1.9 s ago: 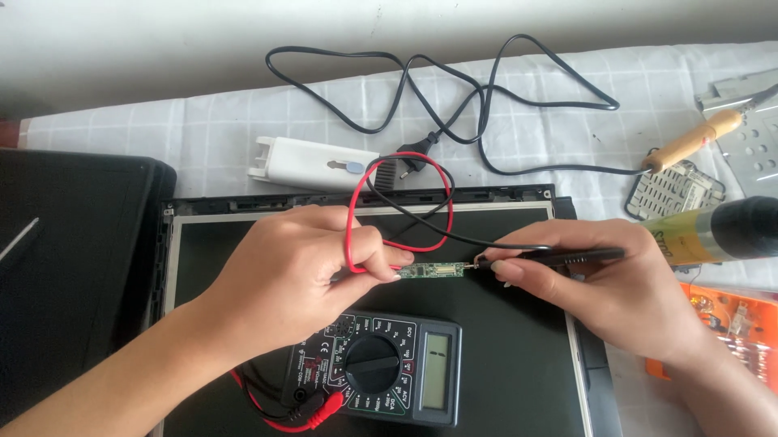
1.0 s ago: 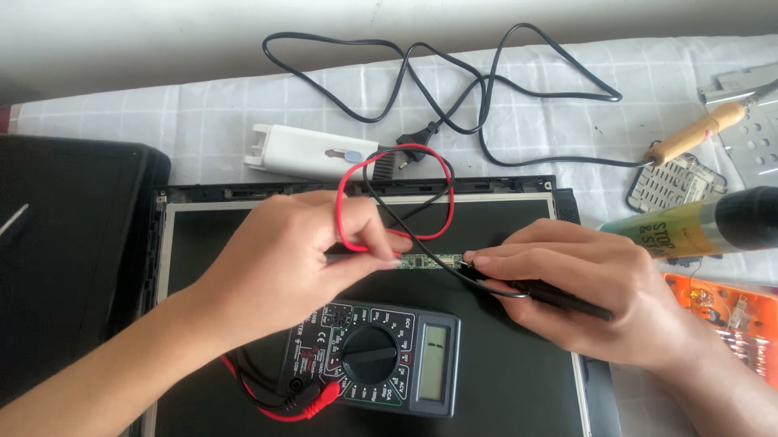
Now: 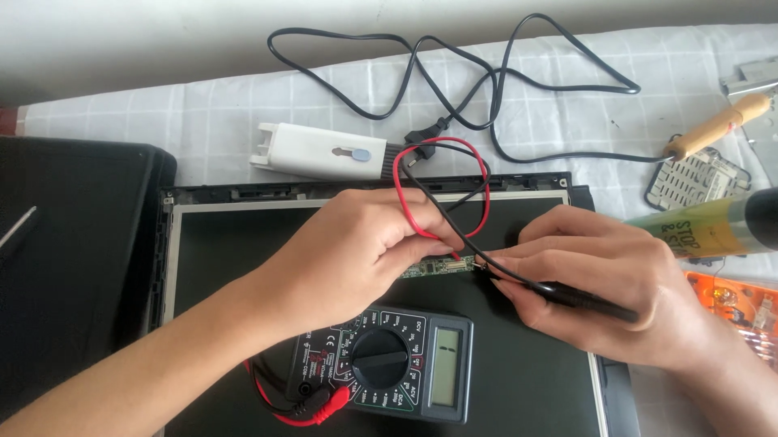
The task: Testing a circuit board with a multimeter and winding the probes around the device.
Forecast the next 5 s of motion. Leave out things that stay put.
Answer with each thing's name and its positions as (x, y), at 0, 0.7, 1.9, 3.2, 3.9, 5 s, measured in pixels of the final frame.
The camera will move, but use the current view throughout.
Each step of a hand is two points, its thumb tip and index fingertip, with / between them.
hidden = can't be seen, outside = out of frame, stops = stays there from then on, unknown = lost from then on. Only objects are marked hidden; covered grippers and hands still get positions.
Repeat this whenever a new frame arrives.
black test probe with lead: (571, 297) (570, 298) (574, 300) (575, 296) (579, 280) (578, 273)
left hand: (445, 246)/(455, 250) (448, 248)/(453, 243) (454, 243)/(457, 256) (454, 242)/(471, 244) stops
right hand: (500, 287)/(503, 264) (500, 287)/(491, 260) (500, 286)/(495, 262) (502, 288)/(495, 258) (509, 284)/(492, 252) (508, 284)/(493, 246)

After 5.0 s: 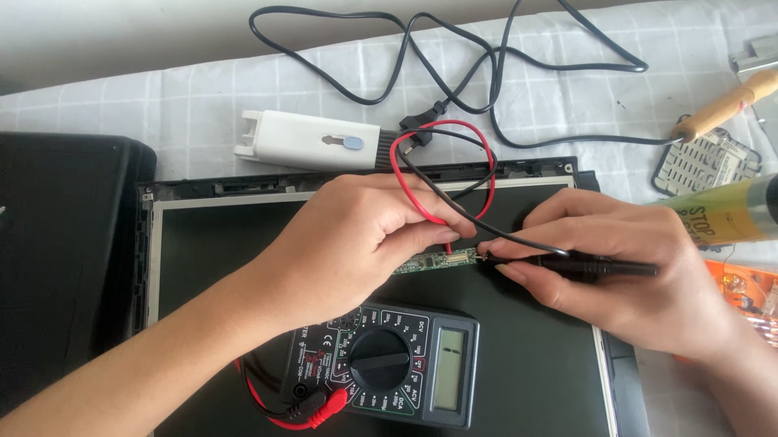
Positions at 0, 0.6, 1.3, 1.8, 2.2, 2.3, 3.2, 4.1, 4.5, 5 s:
black test probe with lead: (583, 265) (582, 267) (594, 278) (607, 285) (598, 279) (596, 278) stops
left hand: (450, 233)/(466, 231) (452, 231)/(467, 231) (450, 240)/(467, 236) (457, 241)/(480, 244) (458, 237)/(481, 247) (457, 237)/(482, 247) (455, 237)/(479, 239) (457, 233)/(479, 232) (458, 240)/(480, 234) (464, 245)/(472, 236)
right hand: (509, 277)/(493, 237) (511, 276)/(492, 242) (520, 283)/(501, 244) (530, 288)/(502, 249) (522, 286)/(503, 246) stops

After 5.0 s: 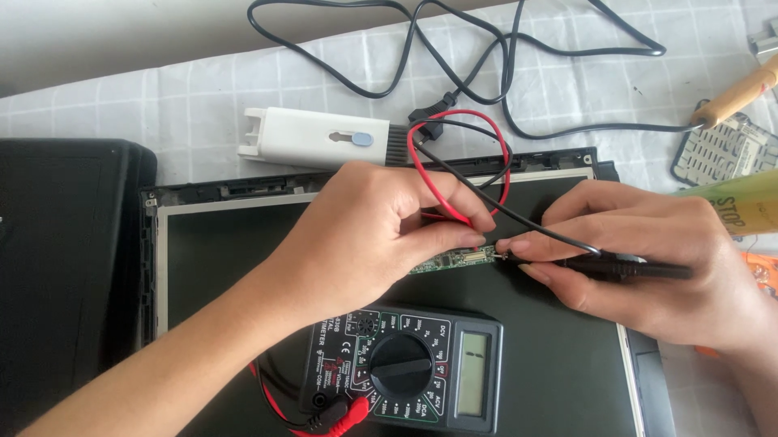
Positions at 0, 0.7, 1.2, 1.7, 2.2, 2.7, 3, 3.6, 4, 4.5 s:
red test probe with lead: (462, 223) (466, 235) (471, 237) (470, 238) (464, 238) (466, 238) stops
black test probe with lead: (613, 266) (614, 271) (615, 271) (613, 271) (613, 272) (617, 266) (617, 263) (618, 274) (618, 274) (605, 317)
left hand: (481, 239)/(489, 230) (483, 242)/(504, 242) (479, 233)/(503, 242) (478, 232)/(499, 245) (476, 233)/(504, 243) (477, 231)/(502, 240) stops
right hand: (534, 277)/(514, 240) (535, 281)/(517, 245) (532, 278)/(516, 242) (531, 280)/(514, 242) (532, 281)/(516, 245) (536, 275)/(514, 242) (537, 270)/(519, 242) (531, 271)/(521, 246) (533, 268)/(523, 243) (527, 285)/(525, 261)

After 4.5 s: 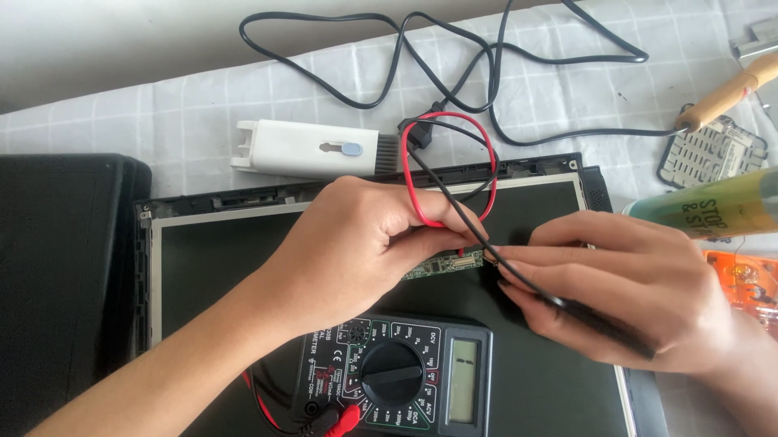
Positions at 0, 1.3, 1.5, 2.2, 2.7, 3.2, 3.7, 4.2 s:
red test probe with lead: (457, 244) (457, 241) (460, 243) (460, 244) (458, 244) (447, 239) (439, 244) (423, 242)
black test probe with lead: (590, 318) (582, 322) (580, 328) (578, 339) stops
left hand: (465, 242)/(485, 240) (464, 234)/(483, 232) (465, 237)/(479, 236) (465, 239)/(480, 238) (460, 238)/(480, 240) (452, 235)/(480, 231) (443, 238)/(484, 222) (427, 256)/(477, 243)
right hand: (513, 288)/(511, 265) (509, 284)/(509, 266) (505, 291)/(509, 277) (505, 289)/(512, 276) (503, 292)/(521, 289) (505, 289)/(512, 276) (511, 302)/(507, 283) (518, 307)/(510, 282)

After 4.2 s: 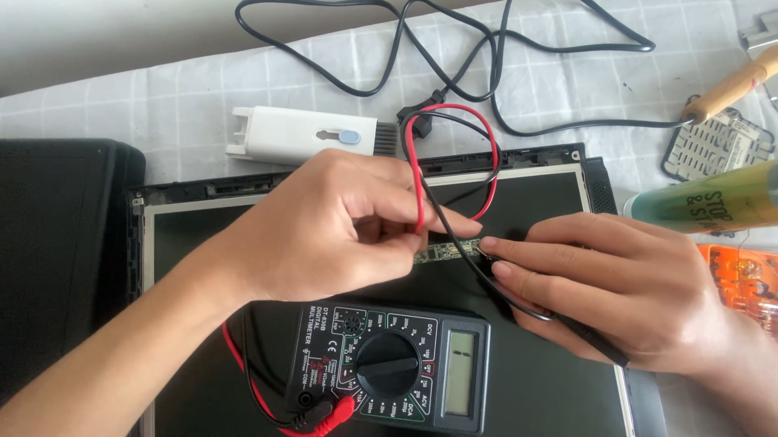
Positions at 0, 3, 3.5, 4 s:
red test probe with lead: (418, 231) (444, 406) stops
black test probe with lead: (576, 329) (599, 303) (659, 339) (539, 292)
left hand: (422, 245)/(473, 232) outside unknown
right hand: (514, 297)/(506, 272) (629, 262)/(551, 293) (594, 300)/(618, 239) (486, 308)/(483, 208)

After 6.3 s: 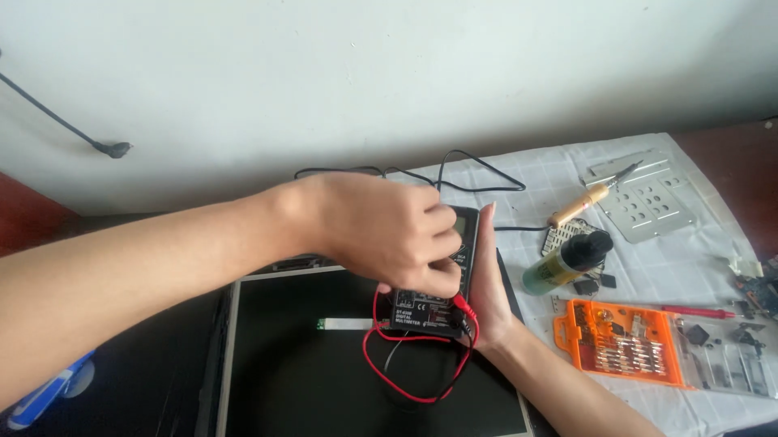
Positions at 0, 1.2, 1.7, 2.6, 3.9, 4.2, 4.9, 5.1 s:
black digital multimeter: (433, 285) (471, 253) (412, 237) (389, 261) (384, 235) (439, 199) (437, 226) (419, 254)
red test probe with lead: (395, 384) (431, 406) (395, 306) (370, 320) (302, 247) (381, 331) (401, 282) (422, 294)
black test probe with lead: (446, 344) (446, 344) (446, 344) hidden hidden hidden (379, 261) (392, 276)
left hand: (428, 255)/(433, 263) (463, 337)/(415, 327) (349, 247)/(350, 224) (371, 259)/(367, 235) (398, 283)/(389, 303) (389, 269)/(389, 296) (392, 286)/(396, 259) (405, 300)/(415, 227)
right hand: (489, 204)/(398, 236) (564, 248)/(500, 182) (418, 262)/(423, 222) (436, 239)/(380, 277) (400, 330)/(424, 206) (473, 231)/(427, 217) (481, 217)/(423, 244) (442, 246)/(416, 301)

